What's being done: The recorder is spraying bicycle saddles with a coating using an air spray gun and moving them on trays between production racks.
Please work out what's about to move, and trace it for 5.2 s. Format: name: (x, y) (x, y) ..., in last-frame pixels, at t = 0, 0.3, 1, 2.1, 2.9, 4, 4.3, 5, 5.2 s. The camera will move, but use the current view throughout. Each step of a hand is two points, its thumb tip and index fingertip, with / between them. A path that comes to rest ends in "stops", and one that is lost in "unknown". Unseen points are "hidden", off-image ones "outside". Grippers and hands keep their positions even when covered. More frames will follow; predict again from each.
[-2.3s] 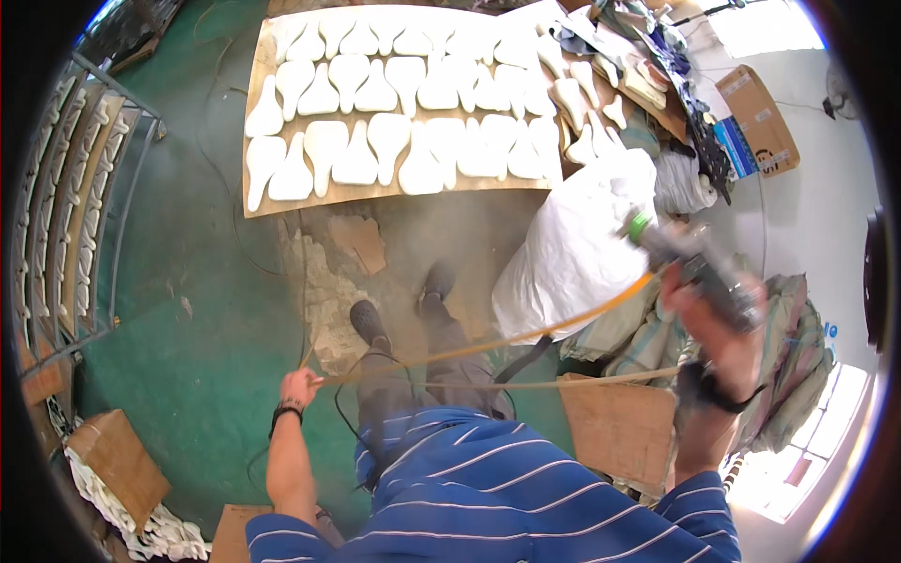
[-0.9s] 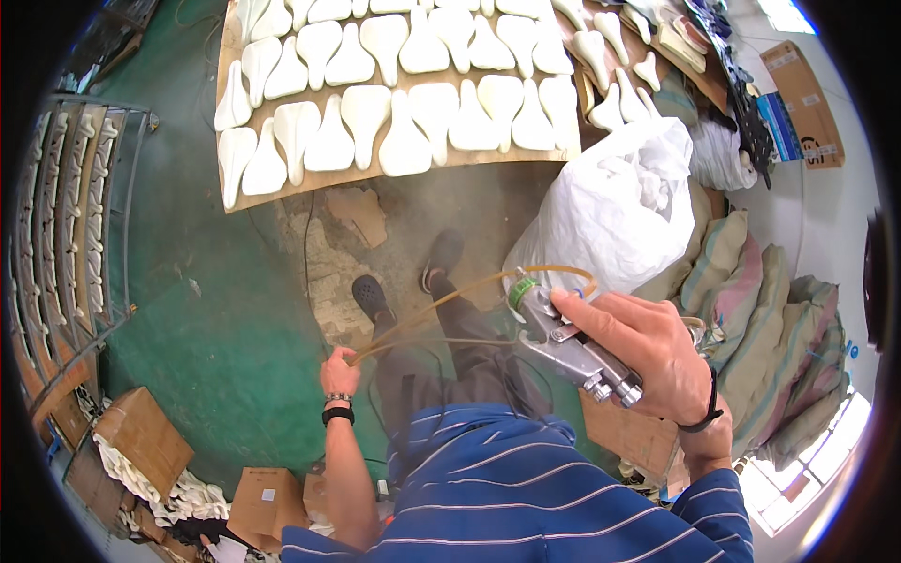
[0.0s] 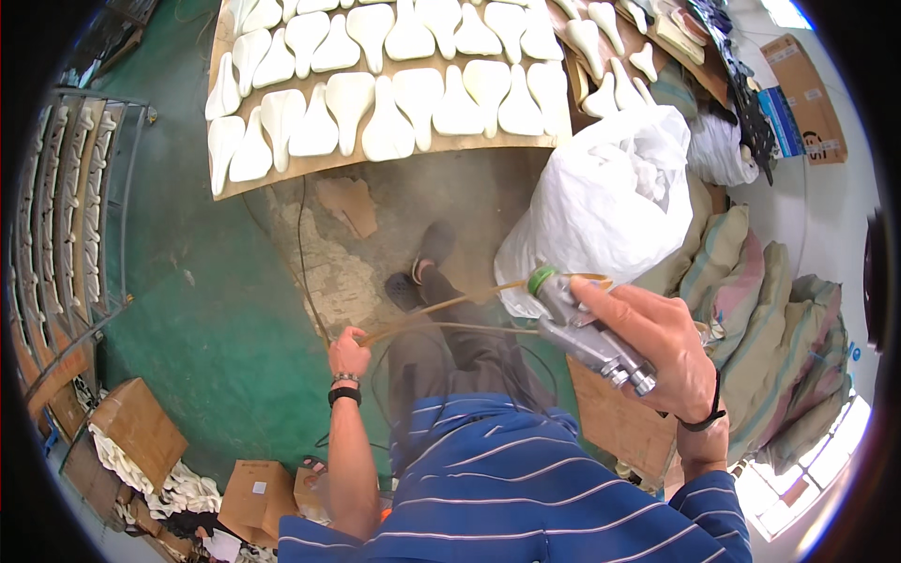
metal air spray gun: (586, 329) (595, 374) (665, 254) (697, 269) (710, 262) (733, 240) (734, 245) (742, 250) (748, 233)
pair of amber spray hoses: (458, 300) (464, 310) (527, 288) (543, 260) (560, 266) (580, 253) (585, 259) (598, 241) (607, 258)
left hand: (366, 342)/(360, 334) (369, 350)/(363, 342) (424, 335)/(419, 327) (439, 325)/(434, 316) (448, 315)/(441, 307) (458, 301)/(453, 295) (465, 300)/(460, 294) (472, 294)/(464, 287) (475, 291)/(468, 284)
right hand: (603, 358)/(586, 274) (616, 405)/(595, 341) (678, 292)/(669, 216) (708, 295)/(702, 232) (720, 287)/(714, 225) (737, 272)/(735, 214) (736, 276)/(736, 218) (750, 273)/(745, 218) (747, 260)/(750, 204)

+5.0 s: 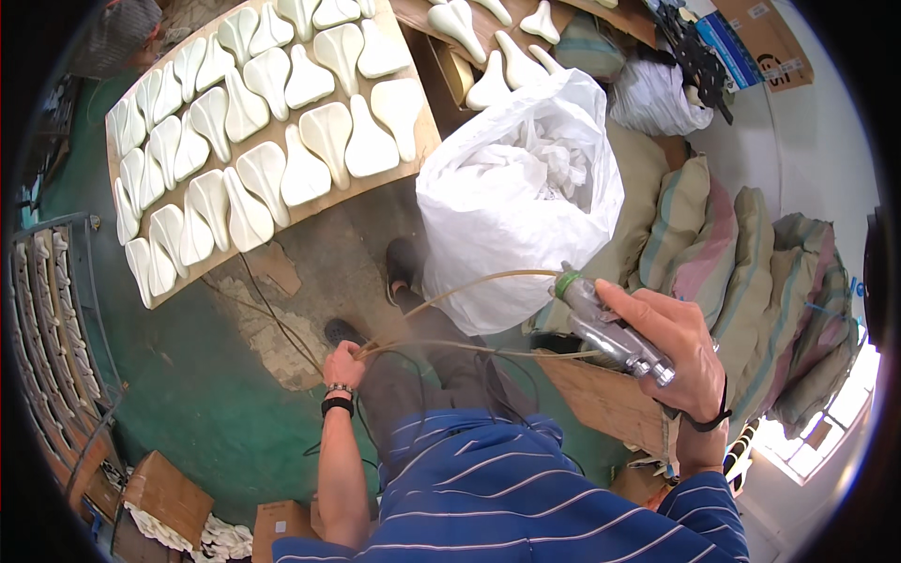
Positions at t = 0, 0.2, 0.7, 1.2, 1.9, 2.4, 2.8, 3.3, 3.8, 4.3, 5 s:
metal air spray gun: (610, 324) (624, 290) (635, 287) (632, 261) (531, 203) (531, 203) (531, 203) (531, 203) (531, 203) (531, 203) hidden
pair of amber spray hoses: (453, 293) (468, 310) (472, 295) (476, 322) (395, 374) (411, 287) (476, 285) stops
large white woven sack: (518, 194) (518, 194) (518, 194) (518, 194) (518, 194) (518, 194) (518, 194) (518, 194) (540, 217) (522, 199) (523, 197)
left hand: (362, 356)/(355, 350) (364, 353)/(357, 347) (366, 350)/(359, 343) (351, 357)/(344, 346) (345, 371)/(331, 363) (341, 384)/(313, 365) (356, 442)/(353, 431) (290, 344)/(284, 336) (315, 369)/(311, 364) (301, 327)/(292, 322) (331, 315)/(324, 312)
right hand: (634, 350)/(611, 273) (627, 332)/(620, 246) (641, 322)/(637, 238) (632, 291)/(634, 248) (407, 353)/(406, 320) (456, 288)/(470, 287) (483, 350)/(491, 350) (420, 174)/(420, 161) (491, 266)/(496, 249) (462, 238)/(471, 215) (428, 211)/(425, 198)

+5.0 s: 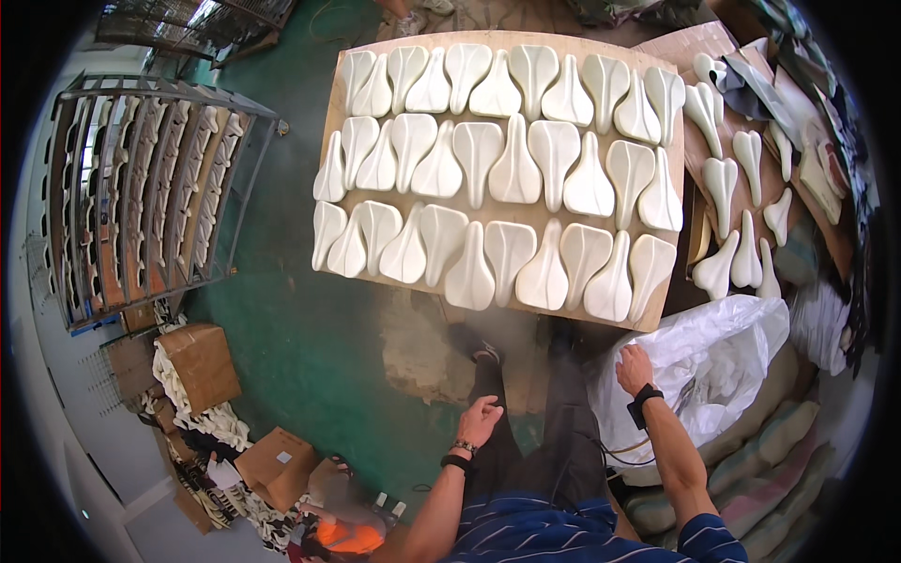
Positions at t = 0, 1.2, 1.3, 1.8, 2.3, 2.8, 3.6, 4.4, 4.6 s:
wooden tray of white saddles: (500, 169) (498, 174) (498, 173) (448, 184) (352, 189) (272, 188) (236, 209) (271, 229) (271, 228)
left hand: (500, 409)/(493, 399) (432, 292)/(444, 287) (432, 293)/(443, 289) (396, 291)/(405, 287) (336, 301)/(348, 298) (275, 290)/(284, 286) (256, 275)/(263, 274) (253, 285)/(261, 286) (252, 287)/(257, 284)
right hand: (617, 365)/(622, 353) (683, 314)/(679, 319) (684, 316)/(680, 321) (678, 381)/(671, 381) (619, 406)/(618, 404) (417, 300)/(427, 315) (281, 331)/(286, 346) (294, 332)/(302, 343) (320, 336)/(323, 341)

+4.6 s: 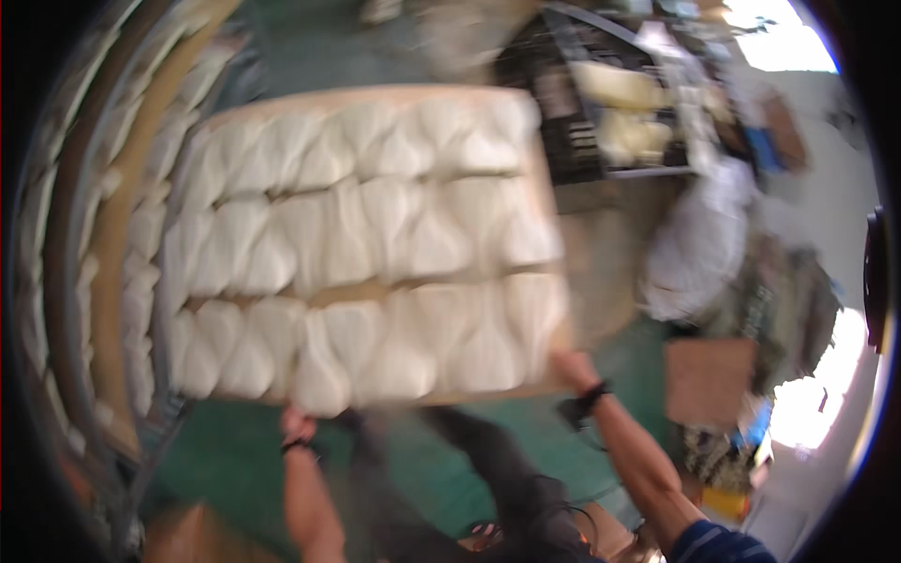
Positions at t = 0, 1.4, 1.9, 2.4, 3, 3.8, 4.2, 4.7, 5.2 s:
wooden tray of white saddles: (359, 239) (251, 297) (215, 317) (202, 309) (206, 277) (216, 174) (248, 161) stops
left hand: (298, 398)/(301, 389) (261, 373)/(266, 368) (222, 390)/(224, 390) (220, 384)/(226, 383) (223, 382)/(230, 382) (227, 287)/(243, 291) (283, 289)/(290, 300) (319, 388)/(311, 380) (407, 335)/(395, 333)
right hand: (554, 361)/(557, 366) (474, 279)/(474, 289) (363, 266)/(380, 271) (388, 193)/(401, 190) (346, 319)/(352, 301) (284, 136)/(285, 117) (368, 188)/(368, 192) (451, 198)/(451, 201) (611, 356)/(606, 356)

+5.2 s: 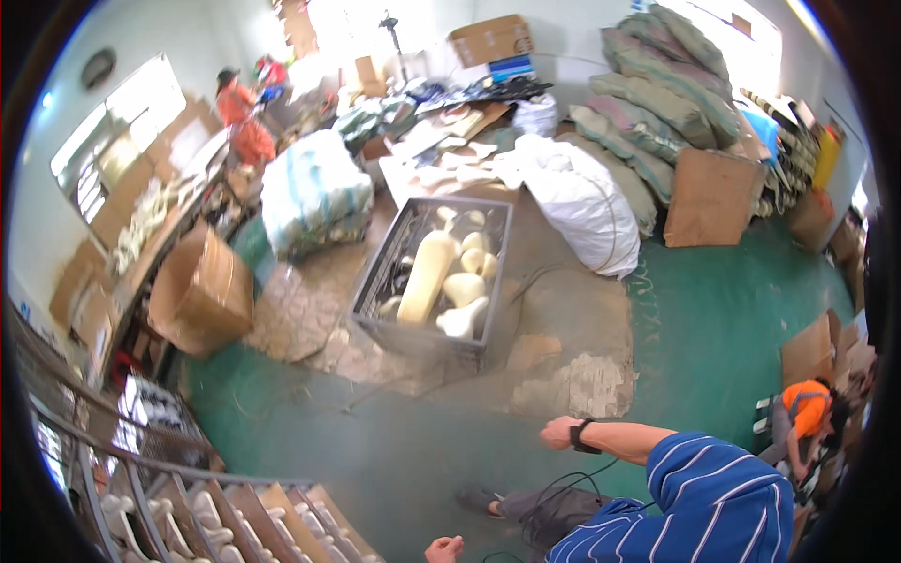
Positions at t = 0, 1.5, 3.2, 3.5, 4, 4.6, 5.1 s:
metal air spray gun: hidden (580, 168) (560, 129) (511, 223) (410, 454) (101, 339) (67, 316)
pair of amber spray hoses: hidden (611, 200) (572, 161) (546, 211) (431, 345) (207, 330) (159, 349)
left hand: (457, 538)/(455, 540) (514, 370)/(514, 373) (584, 322)/(576, 329) (532, 292)/(530, 288) (407, 432)/(420, 414) (125, 319)/(139, 317) (80, 313)/(87, 307)
right hand: (552, 443)/(554, 442) (650, 307)/(647, 310) (577, 136)/(576, 143) (560, 191)/(557, 201) (455, 339)/(424, 353) (329, 351)/(338, 355) (414, 389)/(432, 392)

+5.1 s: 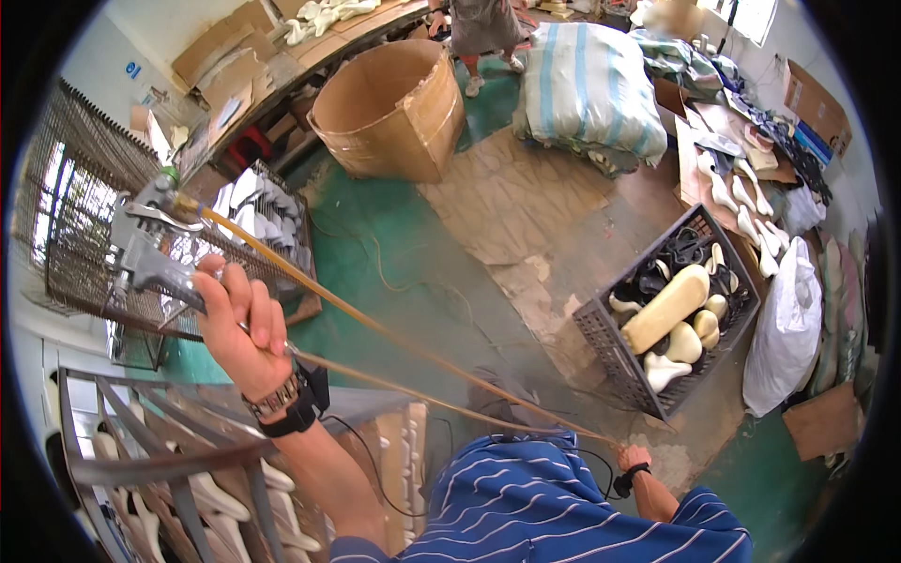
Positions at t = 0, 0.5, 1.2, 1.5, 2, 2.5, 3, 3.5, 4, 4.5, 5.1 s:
metal air spray gun: (152, 242) (167, 207) (202, 182) (198, 172) (193, 167) (189, 154) (194, 153) (179, 166) (175, 166) (188, 129) (206, 118)
pair of amber spray hoses: (408, 355) (315, 209) (279, 82) (256, 86) (237, 90) (250, 51) (243, 58) (216, 70) (186, 118) (205, 132) (224, 145)
left hand: (193, 279)/(220, 255) (193, 209)/(201, 212) (209, 182)/(207, 181) (201, 170)/(205, 171) (197, 161)/(197, 163) (201, 135)/(205, 142) (204, 134)/(204, 143) (191, 146)/(193, 151) (191, 144)/(189, 154) (202, 113)/(189, 133) (205, 133)/(201, 140)
right hand: (620, 446)/(627, 455) (442, 240)/(443, 239) (264, 56)/(265, 61) (244, 66)/(246, 70) (224, 74)/(226, 78) (260, 45)/(261, 50) (257, 56)/(260, 61) (219, 67)/(221, 72) (205, 117)/(204, 120) (192, 115)/(189, 119) (210, 119)/(213, 117)

